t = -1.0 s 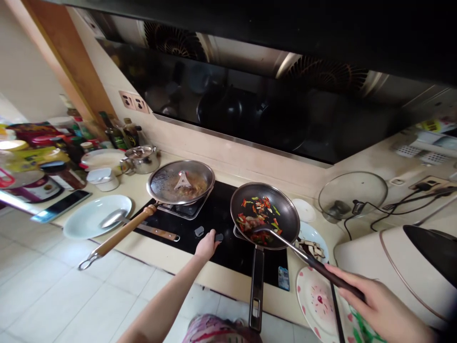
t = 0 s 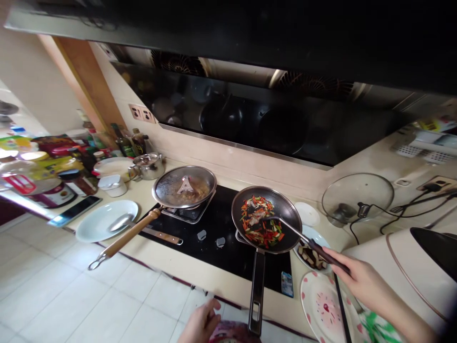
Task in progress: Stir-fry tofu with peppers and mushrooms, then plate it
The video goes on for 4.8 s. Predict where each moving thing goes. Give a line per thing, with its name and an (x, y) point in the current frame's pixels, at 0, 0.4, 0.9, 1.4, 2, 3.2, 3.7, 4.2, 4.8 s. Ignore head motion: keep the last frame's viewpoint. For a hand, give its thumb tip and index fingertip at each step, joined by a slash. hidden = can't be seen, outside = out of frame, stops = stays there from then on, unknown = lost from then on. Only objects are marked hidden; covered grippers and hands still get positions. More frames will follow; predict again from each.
black spatula with steel shaft: (306, 239) (298, 232) (300, 242) (331, 265) (298, 248) hidden (295, 216) (283, 247) (311, 216)
left hand: (219, 315)/(219, 313) (222, 324)/(222, 320) (224, 326)/(224, 321) (221, 327)/(224, 323) (219, 325)/(220, 320) (236, 320)/(239, 329) (261, 327)/(260, 330) (260, 329)/(260, 330) (254, 318)/(248, 323)
right hand: (331, 263)/(320, 250) (316, 252)/(307, 239) (331, 269)/(318, 253) (368, 288)/(351, 270) (335, 270)/(320, 254) unknown

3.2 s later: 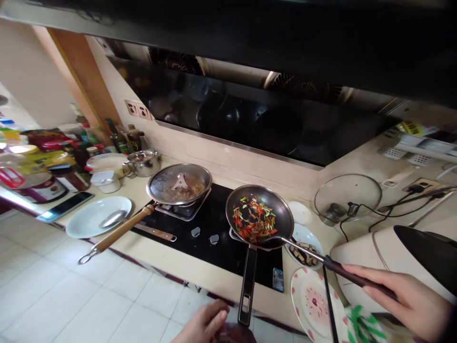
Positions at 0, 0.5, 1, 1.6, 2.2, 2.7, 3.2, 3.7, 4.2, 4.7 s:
black spatula with steel shaft: hidden (286, 211) (273, 240) (302, 211) (270, 233) (299, 209) (299, 204) (276, 209) (295, 245) (301, 229)
left hand: (227, 309)/(229, 318) (249, 314)/(250, 319) (249, 316)/(249, 319) (243, 306)/(238, 312) (242, 305)/(236, 311) stops

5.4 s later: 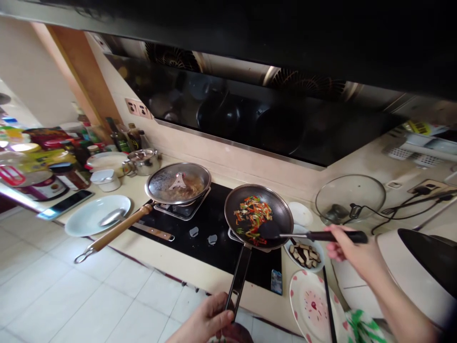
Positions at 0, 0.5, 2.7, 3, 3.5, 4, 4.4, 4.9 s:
black spatula with steel shaft: (307, 235) (298, 230) hidden (259, 230) (269, 226) (288, 279) (304, 259) (285, 220)
left hand: (234, 314)/(232, 319) (234, 313)/(230, 320) (215, 318)/(216, 325) (211, 319)/(213, 326) outside outside outside outside
right hand: (330, 227)/(327, 229) (322, 232)/(319, 233) unknown

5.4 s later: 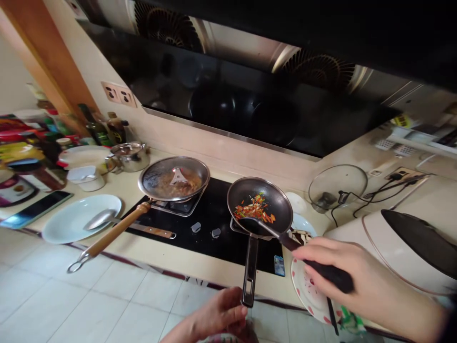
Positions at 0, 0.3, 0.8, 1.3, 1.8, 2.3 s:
black spatula with steel shaft: (284, 240) (314, 203) (309, 200) (281, 209) (290, 214) (299, 226)
left hand: (247, 308)/(248, 308) (249, 304)/(244, 309) (253, 299)/(246, 307) stops
right hand: (304, 265)/(288, 261) (322, 195)/(320, 195) (321, 194)/(318, 193) (297, 225)/(288, 223) (307, 229)/(295, 229) (327, 244)/(315, 246)

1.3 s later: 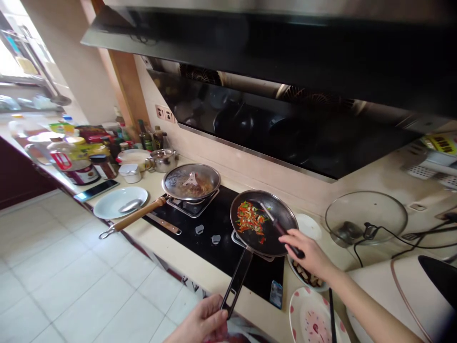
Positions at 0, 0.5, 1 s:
black spatula with steel shaft: (276, 225) (281, 231) (290, 245)
right hand: (291, 246)/(282, 242) (296, 250)/(284, 247) (317, 272)/(304, 271)

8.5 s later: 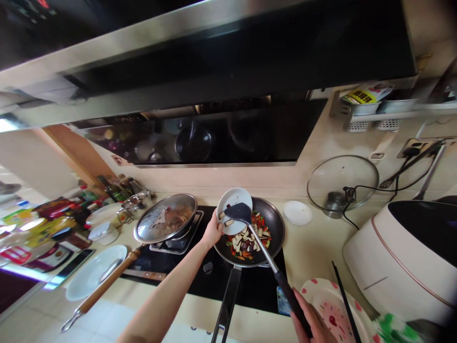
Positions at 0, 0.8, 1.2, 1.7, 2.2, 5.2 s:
black spatula with steel shaft: (271, 263) (287, 257) (279, 247) (276, 260) (281, 258) hidden
pale blue shallow dish: (234, 211) (236, 215) (234, 216) (231, 214) (236, 210) outside
right hand: (295, 314)/(292, 288) (313, 294)/(306, 271) (308, 290)/(296, 266) (299, 299)/(290, 274) (311, 304)/(302, 278) outside

